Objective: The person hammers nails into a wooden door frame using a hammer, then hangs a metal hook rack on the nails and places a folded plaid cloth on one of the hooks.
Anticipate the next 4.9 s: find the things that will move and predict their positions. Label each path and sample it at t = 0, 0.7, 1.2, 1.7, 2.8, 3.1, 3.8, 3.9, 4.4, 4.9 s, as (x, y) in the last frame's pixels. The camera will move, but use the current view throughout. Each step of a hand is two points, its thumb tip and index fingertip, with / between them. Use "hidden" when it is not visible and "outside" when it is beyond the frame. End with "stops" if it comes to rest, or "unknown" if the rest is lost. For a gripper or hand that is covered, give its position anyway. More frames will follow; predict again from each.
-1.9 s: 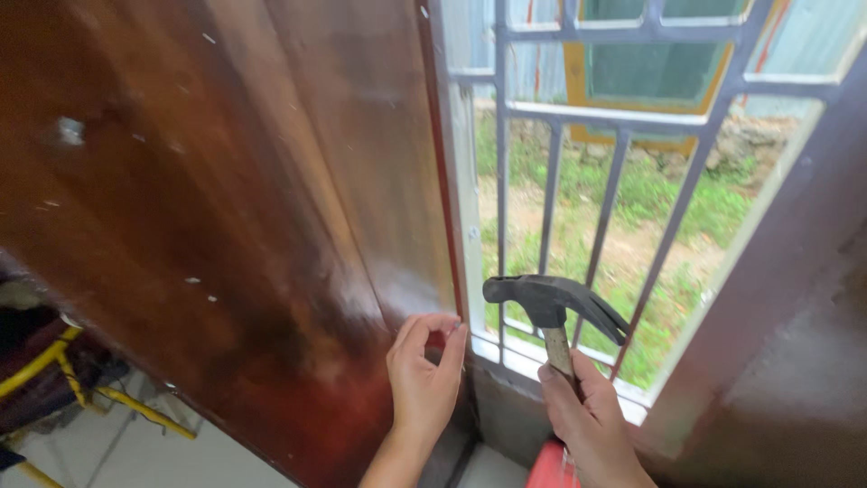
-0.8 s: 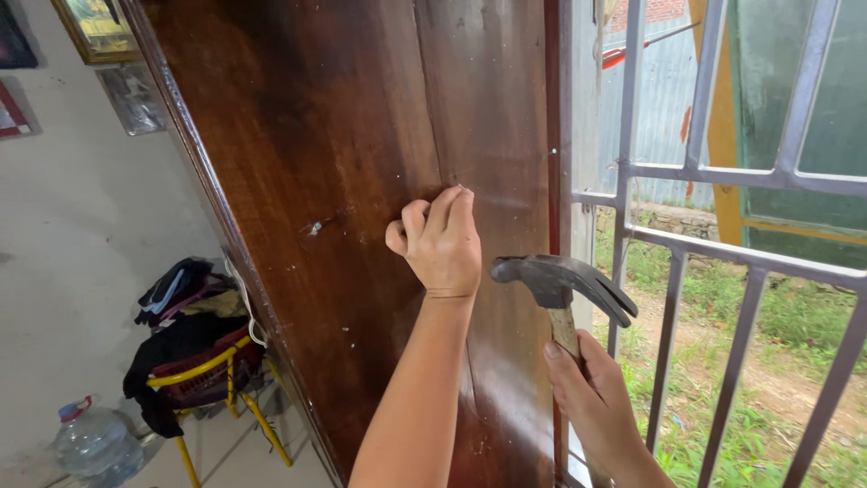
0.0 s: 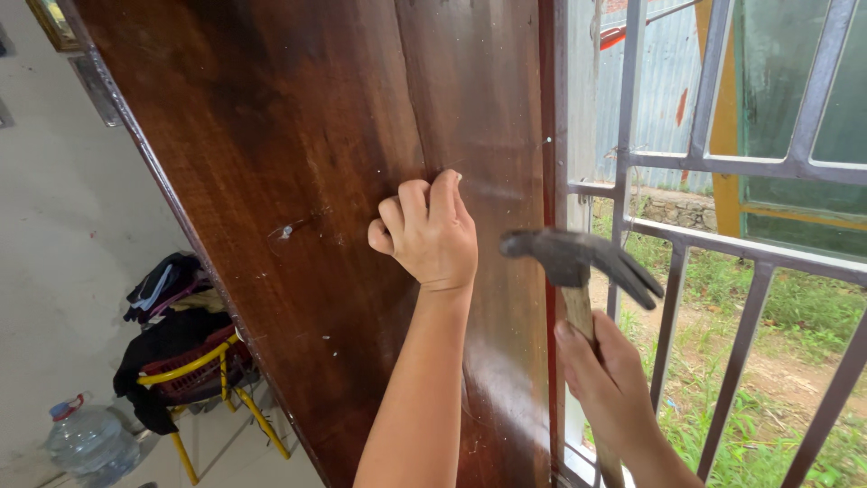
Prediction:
claw hammer with wooden handle: (576, 296) (527, 189) (537, 183) (517, 196) (520, 204) (592, 170) (506, 208) (524, 193) (498, 203) (528, 188)
right hand: (562, 331)/(566, 350) (515, 232)/(527, 239) (523, 225)/(536, 236) (507, 229)/(525, 244) (507, 238)/(527, 250) (559, 211)/(565, 221) (497, 237)/(518, 249) (512, 230)/(530, 240) (490, 235)/(512, 247) (513, 223)/(524, 229)

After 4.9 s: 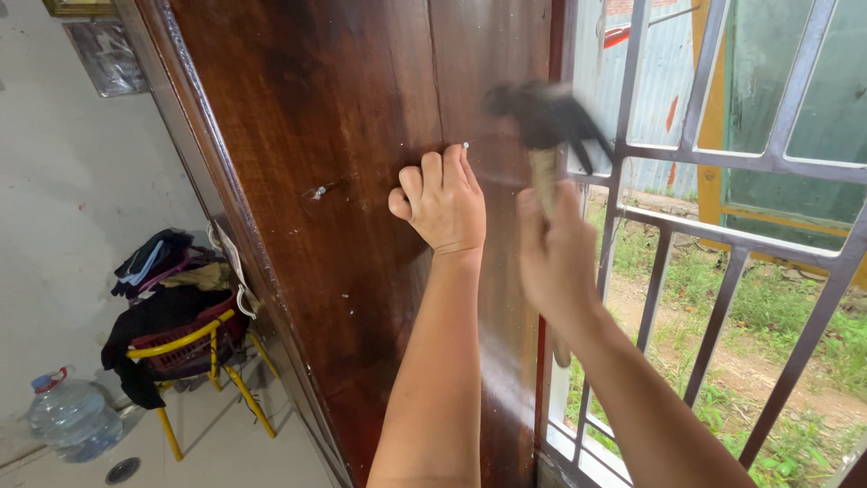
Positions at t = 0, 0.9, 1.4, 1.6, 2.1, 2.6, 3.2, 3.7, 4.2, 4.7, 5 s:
claw hammer with wooden handle: (542, 161) (598, 131) (544, 165) (651, 99) (597, 133) (543, 171) (547, 169) (516, 193) (520, 181) (591, 154) (577, 165)
left hand: (458, 148)/(459, 153) (457, 148)/(457, 151) (461, 147)/(460, 151) (460, 148)/(459, 153) (460, 149)/(459, 154) (458, 149)/(461, 156) (457, 153)/(464, 152) (456, 155)/(460, 159) (461, 155)/(462, 158) (464, 181)/(432, 156) (366, 222)/(317, 171)
right hand: (527, 193)/(536, 200) (566, 177)/(568, 185) (532, 202)/(537, 207) (604, 155)/(604, 158) (568, 175)/(570, 186) (531, 204)/(541, 213) (533, 204)/(542, 203) (513, 217)/(526, 222) (516, 208)/(531, 219) (565, 187)/(569, 197) (555, 199)/(558, 205)

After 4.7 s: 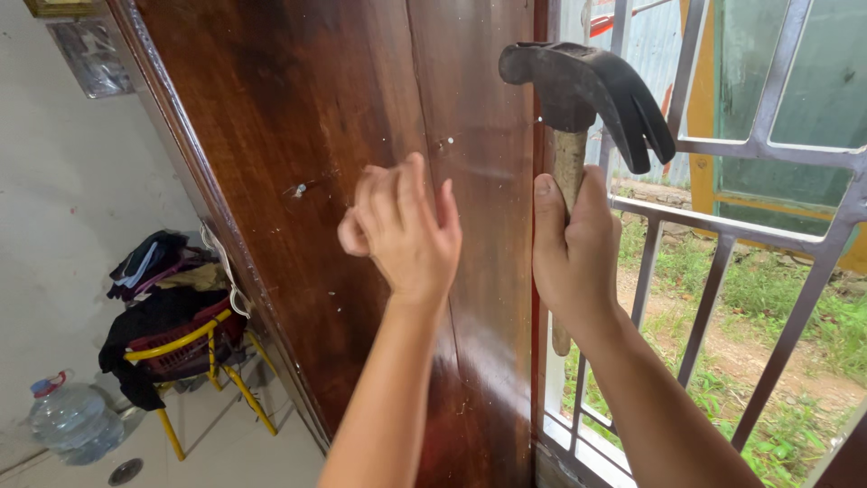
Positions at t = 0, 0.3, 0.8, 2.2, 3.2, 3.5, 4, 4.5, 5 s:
claw hammer with wooden handle: (569, 145) (556, 156) (539, 161) (506, 176) (532, 156) (521, 157) (517, 159) (501, 170) (499, 176)
left hand: (444, 176)/(410, 151) (346, 219)/(292, 168) (345, 227)/(286, 172) (344, 225)/(311, 171) (345, 221)/(313, 174) stops
right hand: (543, 179)/(549, 189) (534, 192)/(539, 198) (519, 199)/(530, 213) (495, 207)/(508, 221) (513, 196)/(520, 209) (506, 196)/(522, 210) (502, 194)/(514, 212) (492, 200)/(507, 216) (495, 203)/(513, 217)

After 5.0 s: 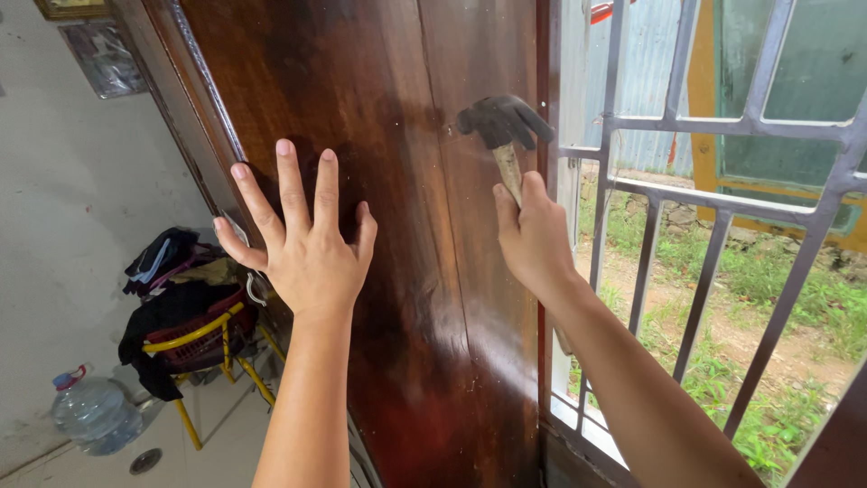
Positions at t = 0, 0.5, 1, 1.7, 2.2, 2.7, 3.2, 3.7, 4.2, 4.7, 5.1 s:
claw hammer with wooden handle: (504, 157) (514, 143) (529, 130) (493, 161) (543, 127) (511, 152) (499, 158) (520, 141) (534, 129) (538, 132) (525, 143)
right hand: (500, 183)/(517, 197) (502, 177)/(518, 187) (513, 169)/(522, 179) (488, 185)/(507, 196) (520, 163)/(530, 178) (499, 182)/(515, 197) (491, 184)/(511, 199) (506, 175)/(519, 188) (517, 168)/(529, 179) (520, 173)/(532, 182) (509, 178)/(524, 195)

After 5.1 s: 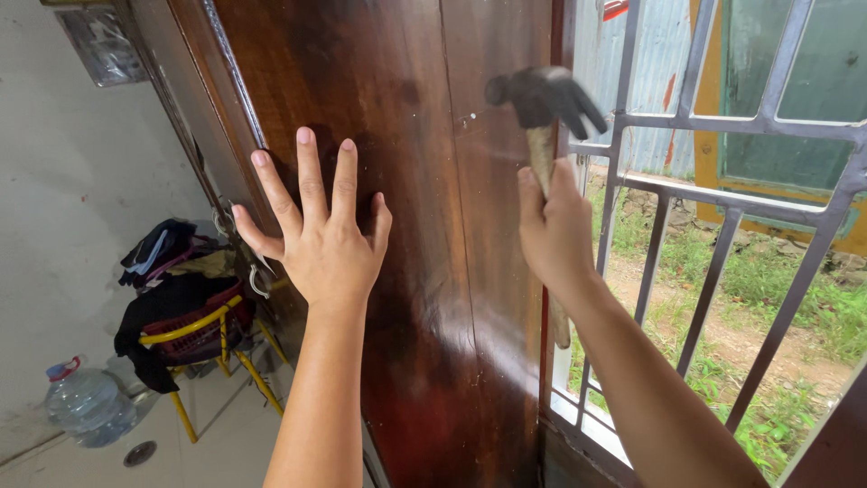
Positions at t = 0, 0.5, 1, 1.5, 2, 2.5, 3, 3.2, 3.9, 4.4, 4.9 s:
claw hammer with wooden handle: (539, 140) (522, 149) (519, 148) (516, 148) (525, 143) (550, 121) (561, 117) (516, 150) (613, 218) (617, 219) (595, 213)
left hand: (373, 197)/(346, 150) (371, 199)/(344, 148) (372, 199)/(344, 146) (373, 198)/(346, 148) (373, 199)/(344, 149) (373, 197)/(345, 148) (373, 195)/(345, 151) (372, 197)/(345, 151) (448, 238)/(416, 193) (480, 131)/(476, 129) (471, 126)/(471, 135)
right hand: (522, 175)/(537, 192) (510, 179)/(529, 192) (508, 178)/(523, 191) (510, 178)/(529, 192) (512, 178)/(524, 192) (534, 161)/(543, 172) (540, 156)/(551, 170) (510, 178)/(527, 190) (589, 252)/(591, 259) (591, 252)/(591, 260) (573, 244)/(577, 251)

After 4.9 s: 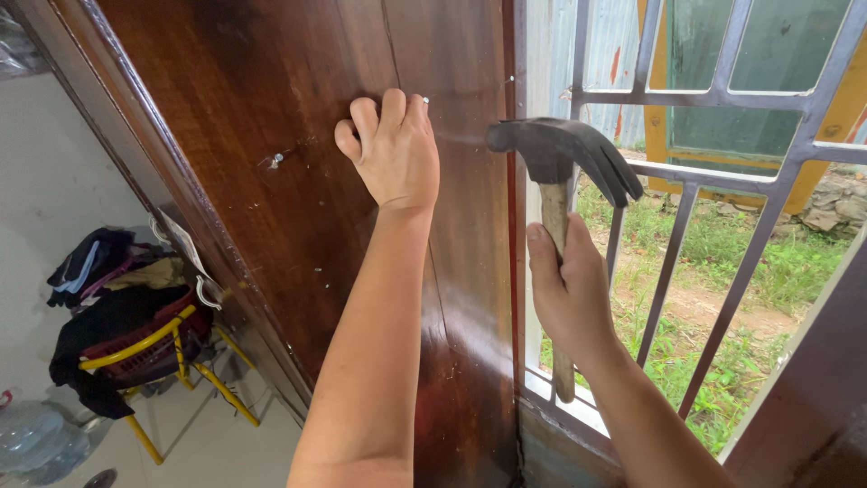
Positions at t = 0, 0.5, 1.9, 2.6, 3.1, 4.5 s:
claw hammer with wooden handle: (553, 195) (526, 119) (485, 114) (519, 98) (489, 117) (504, 93)
left hand: (418, 106)/(418, 115) (341, 186)/(283, 128) (323, 191)/(269, 126) stops
right hand: (531, 229)/(536, 236) (509, 164)/(516, 173) (473, 152)/(495, 166) (498, 144)/(512, 157) (477, 156)/(493, 169) (487, 140)/(503, 149)

